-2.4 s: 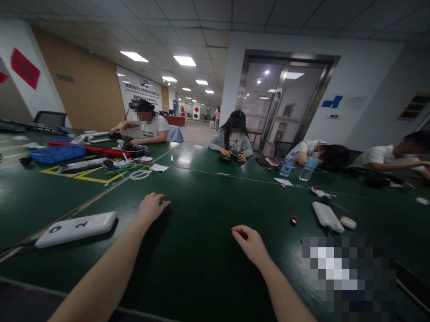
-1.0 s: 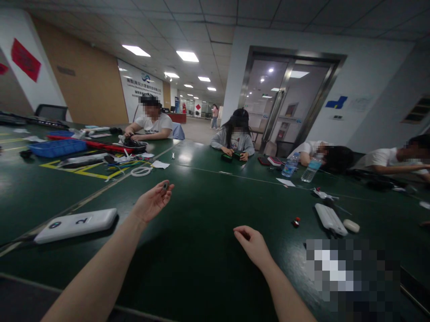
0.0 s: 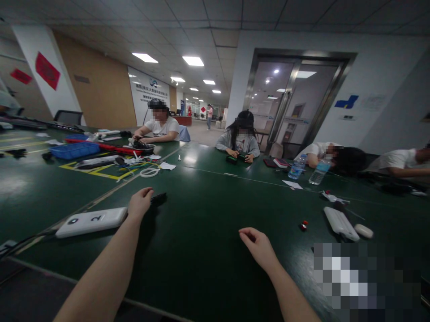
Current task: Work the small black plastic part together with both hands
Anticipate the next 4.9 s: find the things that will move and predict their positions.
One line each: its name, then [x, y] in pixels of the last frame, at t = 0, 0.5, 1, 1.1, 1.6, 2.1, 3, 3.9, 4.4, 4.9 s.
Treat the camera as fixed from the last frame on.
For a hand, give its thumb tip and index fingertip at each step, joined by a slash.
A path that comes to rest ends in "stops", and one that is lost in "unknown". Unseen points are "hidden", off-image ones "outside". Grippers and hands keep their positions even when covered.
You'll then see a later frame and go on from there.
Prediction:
small black plastic part: [159, 199] [171, 201] [173, 201] [174, 201] [177, 202] [175, 201] [175, 201] [175, 201] [175, 201] [173, 204]
left hand: [153, 191]/[153, 189] [166, 198]/[169, 196] [172, 204]/[175, 200] [173, 204]/[175, 201] [173, 209]/[176, 207] [170, 204]/[171, 201] [171, 206]/[172, 202] [172, 204]/[171, 204] [169, 204]/[172, 204] [168, 209]/[171, 202]

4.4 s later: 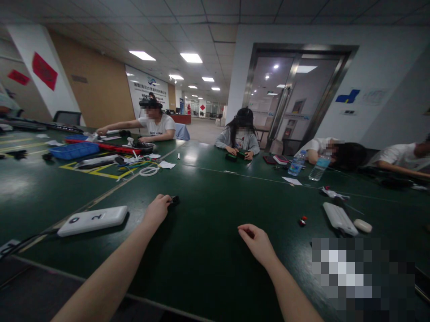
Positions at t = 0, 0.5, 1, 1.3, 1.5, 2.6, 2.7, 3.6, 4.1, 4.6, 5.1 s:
small black plastic part: [175, 199] [173, 202] [171, 201] [166, 197] [169, 192] [165, 196] [165, 201] [169, 203] stops
left hand: [168, 202]/[171, 202] [168, 207]/[170, 200] [167, 205]/[168, 200] [166, 200]/[166, 195] [168, 197]/[169, 190] [165, 200]/[167, 189] [162, 205]/[166, 196] [164, 206]/[166, 205] [163, 203]/[162, 203] [163, 203]/[166, 201] [167, 205]/[168, 202]

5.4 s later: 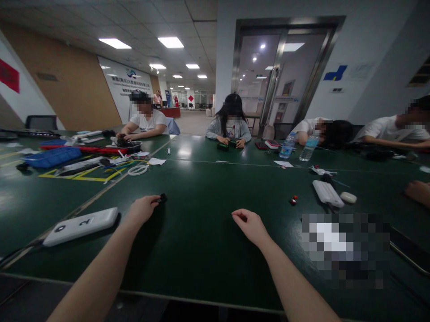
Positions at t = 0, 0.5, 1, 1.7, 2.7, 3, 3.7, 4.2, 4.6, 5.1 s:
small black plastic part: [163, 198] [163, 197] [162, 199] [163, 198] [160, 199] [160, 196] [152, 197] [222, 217] stops
left hand: [157, 202]/[160, 198] [156, 202]/[160, 198] [155, 200]/[157, 198] [158, 200]/[159, 200] [158, 202]/[156, 196] [159, 199]/[161, 196] [151, 199]/[147, 195] [218, 225]/[223, 205] [217, 226]/[222, 207] [218, 224]/[222, 209]
right hand: [235, 218]/[231, 215] [235, 218]/[231, 215] [235, 218]/[231, 215] [235, 218]/[232, 215] [235, 218]/[232, 215] [235, 218]/[232, 215] [235, 218]/[231, 216] [239, 213]/[235, 211] [226, 226]/[221, 218] [242, 205]/[242, 201]

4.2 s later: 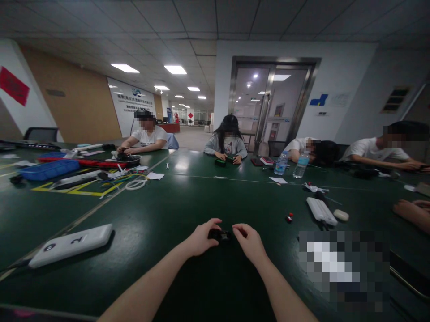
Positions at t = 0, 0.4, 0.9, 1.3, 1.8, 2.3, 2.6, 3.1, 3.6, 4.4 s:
small black plastic part: [218, 235] [217, 237] [216, 235] [216, 236] [216, 235] [216, 235] [217, 236] [215, 236] [153, 207] [143, 209]
left hand: [215, 243]/[220, 222] [214, 245]/[219, 224] [215, 243]/[219, 226] [216, 243]/[220, 229] [216, 242]/[219, 230] [215, 243]/[220, 230] [215, 243]/[218, 229] [215, 243]/[220, 235] [154, 212]/[157, 207] [141, 210]/[141, 207]
right hand: [235, 230]/[232, 228] [223, 245]/[218, 235] [239, 222]/[239, 218] [246, 221]/[245, 217] [245, 221]/[245, 218] [241, 225]/[241, 220] [225, 241]/[219, 234] [222, 244]/[217, 237] [238, 231]/[235, 225] [244, 229]/[240, 225]

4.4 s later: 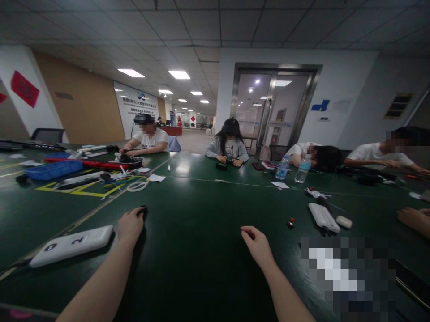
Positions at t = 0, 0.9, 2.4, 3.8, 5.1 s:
small black plastic part: [144, 211] [144, 212] [219, 242] [219, 241] [217, 244]
left hand: [141, 212]/[142, 209] [140, 212]/[140, 209] [216, 250]/[220, 227] [215, 249]/[219, 228] [216, 250]/[221, 245]
right hand: [244, 234]/[240, 230] [244, 235]/[240, 230] [252, 223]/[251, 219] [253, 225]/[254, 223] [224, 245]/[218, 242]

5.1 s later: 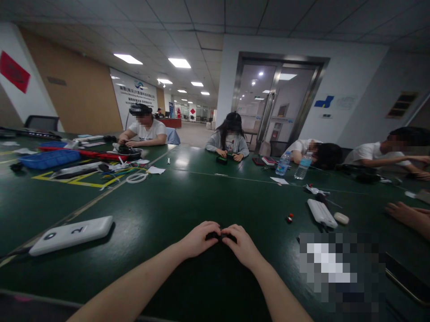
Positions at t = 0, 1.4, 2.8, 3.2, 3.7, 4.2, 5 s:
small black plastic part: [217, 236] [145, 202] [145, 203] [144, 202] [144, 202] [188, 209] [218, 233]
left hand: [216, 242]/[221, 237] [142, 204]/[143, 198] [143, 204]/[142, 200] [142, 204]/[141, 200] [142, 204]/[139, 198] [185, 214]/[184, 202] [214, 242]/[220, 219]
right hand: [224, 238]/[219, 234] [243, 228]/[240, 223] [242, 229]/[238, 225] [242, 230]/[238, 225] [241, 230]/[238, 226] [240, 230]/[236, 224] [247, 217]/[246, 214]

